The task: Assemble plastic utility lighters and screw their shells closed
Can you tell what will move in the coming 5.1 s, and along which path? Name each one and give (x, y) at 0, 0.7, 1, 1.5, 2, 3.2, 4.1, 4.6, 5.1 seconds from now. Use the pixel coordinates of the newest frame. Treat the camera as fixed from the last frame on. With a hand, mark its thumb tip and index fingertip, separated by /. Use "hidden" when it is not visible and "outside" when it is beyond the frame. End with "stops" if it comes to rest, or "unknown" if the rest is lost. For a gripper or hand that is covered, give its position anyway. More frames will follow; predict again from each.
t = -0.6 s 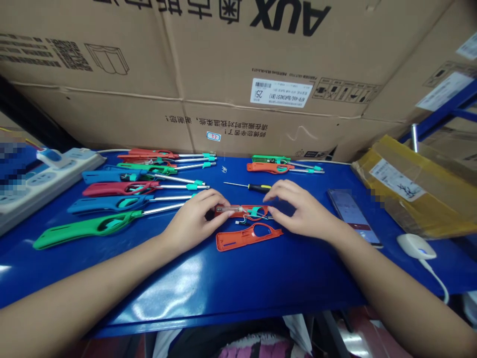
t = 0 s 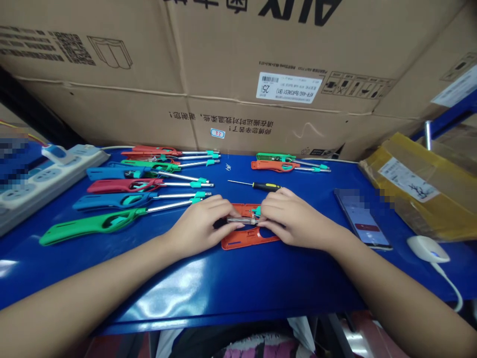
orange lighter shell half: (250, 238) (250, 238) (250, 238) (250, 238) (250, 238) (250, 238) (250, 238) (255, 234) (248, 223)
orange lighter shell half: (245, 210) (245, 210) (246, 203) (248, 204) (252, 197) (250, 194) (248, 190) stops
clear lighter gas tank: (239, 221) (239, 220) (238, 221) (238, 220) (239, 220) (239, 221) (232, 217) (228, 215) (223, 213)
teal plastic trigger: (257, 212) (257, 212) (256, 202) (258, 203) (270, 202) (275, 205) (270, 203) stops
metal nozzle tube with wires: hidden (281, 218) (297, 218) (326, 217) (326, 217) hidden (281, 217) (282, 208) (286, 210)
left hand: (240, 224)/(239, 221) (236, 223)/(236, 223) (237, 226)/(240, 221) (242, 228)/(248, 214) (245, 233)/(249, 209) (241, 223)/(245, 206) (239, 230)/(241, 214) (239, 241)/(242, 223) (231, 234)/(232, 218)
right hand: (260, 222)/(265, 227) (267, 225)/(270, 226) (267, 207)/(261, 201) (264, 204)/(261, 202) (277, 202)/(279, 201) (272, 206)/(270, 204) (278, 221)/(279, 221) (277, 211)/(276, 211) (278, 214)/(278, 212)

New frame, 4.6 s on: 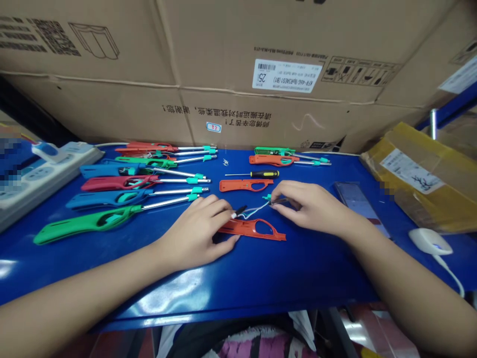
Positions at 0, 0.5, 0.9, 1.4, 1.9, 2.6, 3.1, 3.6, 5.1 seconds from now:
orange lighter shell half: (252, 230) (245, 219) (246, 221) (246, 221) (243, 219) (242, 217) (241, 216) (240, 216) (248, 220)
clear lighter gas tank: (225, 211) (221, 209) (218, 207) (222, 203) (227, 199) stops
metal nozzle tube with wires: (281, 203) (285, 204) (287, 204) (288, 208) (288, 212) (287, 212) (286, 212) (285, 212) (303, 214)
left hand: (237, 237)/(240, 219) (229, 230)/(229, 214) (214, 212)/(214, 210) (225, 214)/(228, 204) (228, 228)/(231, 221) (228, 229)/(236, 218) (229, 225)/(237, 219) (229, 225)/(234, 219) (236, 225)/(234, 225)
right hand: (276, 206)/(274, 206) (277, 209)/(277, 207) (280, 207)/(280, 209) (284, 213)/(284, 214) (282, 215)/(280, 218) (278, 217)/(269, 214) (276, 215)/(272, 219) (278, 215)/(278, 223) (273, 201)/(272, 197)

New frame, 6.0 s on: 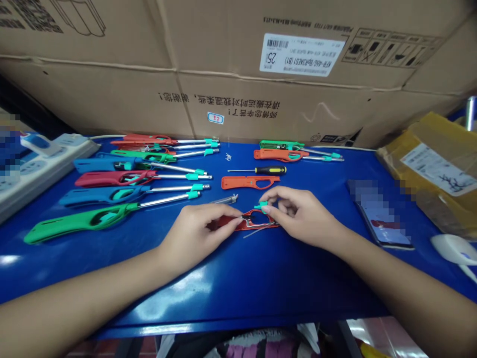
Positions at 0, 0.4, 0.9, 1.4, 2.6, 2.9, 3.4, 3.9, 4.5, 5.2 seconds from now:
teal plastic trigger: (262, 206) (259, 218) (254, 218) (255, 217) (254, 219) stops
metal nozzle tube with wires: (315, 219) (315, 219) (315, 219) (315, 219) (315, 219) (315, 219) (281, 224) hidden hidden (281, 227)
right hand: (263, 210)/(261, 206) (261, 217)/(257, 218) (258, 218)/(250, 215) (257, 216)/(251, 211) (253, 213)/(253, 216) (254, 212)/(260, 217) (263, 224)/(264, 226) (262, 225)/(264, 228) (264, 223)/(266, 225) (265, 226)/(265, 230)

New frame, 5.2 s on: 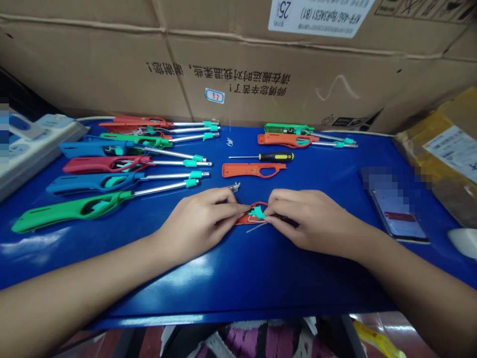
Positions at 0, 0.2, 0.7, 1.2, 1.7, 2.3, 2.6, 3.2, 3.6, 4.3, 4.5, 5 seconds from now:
metal nozzle tube with wires: (287, 219) (294, 217) (312, 212) (331, 206) (330, 208) (319, 201) (316, 196) (318, 196) (320, 198) stops
left hand: (239, 215)/(251, 212) (241, 215)/(250, 211) (240, 214)/(246, 214) (241, 214)/(249, 213) (240, 214)/(246, 214) (239, 212)/(244, 213) (241, 215)/(248, 207) (240, 215)/(253, 206) (249, 228)/(255, 211) stops

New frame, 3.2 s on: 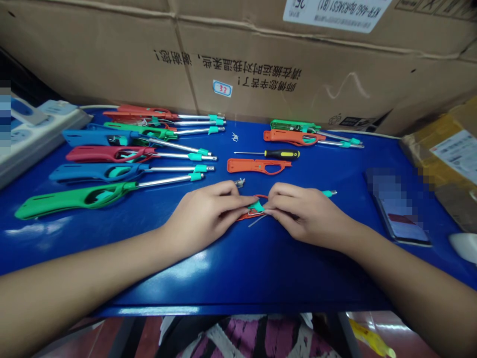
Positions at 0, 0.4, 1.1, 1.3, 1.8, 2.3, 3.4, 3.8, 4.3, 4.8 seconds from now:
metal nozzle tube with wires: (324, 195) (326, 197) (329, 197) (329, 197) (328, 198) (330, 198) (295, 213) (294, 211) (314, 184) (319, 190)
left hand: (244, 210)/(258, 202) (254, 224)/(260, 207) (250, 218)/(259, 199) stops
right hand: (269, 211)/(266, 215) (270, 212)/(264, 218) (271, 212)/(270, 218) (271, 212)/(272, 219) (267, 211)/(266, 216) (270, 213)/(271, 218) (279, 214)/(277, 217) (281, 213)/(278, 212) (283, 209)/(279, 209) (276, 215)/(280, 209)

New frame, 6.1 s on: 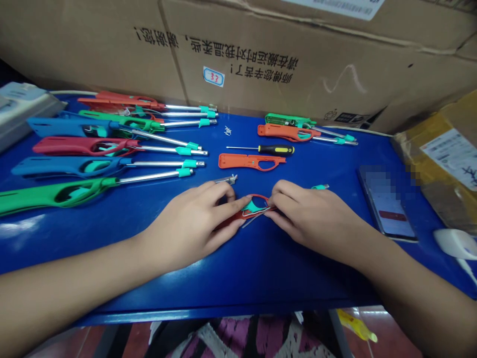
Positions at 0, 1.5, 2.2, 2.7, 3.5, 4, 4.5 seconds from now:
metal nozzle tube with wires: (315, 189) (319, 195) (275, 204) (274, 208) (309, 190) (308, 187) (304, 183)
right hand: (270, 211)/(276, 211) (264, 215)/(268, 213) (271, 211)/(271, 207) (268, 213)/(269, 210) (267, 215)/(265, 212) stops

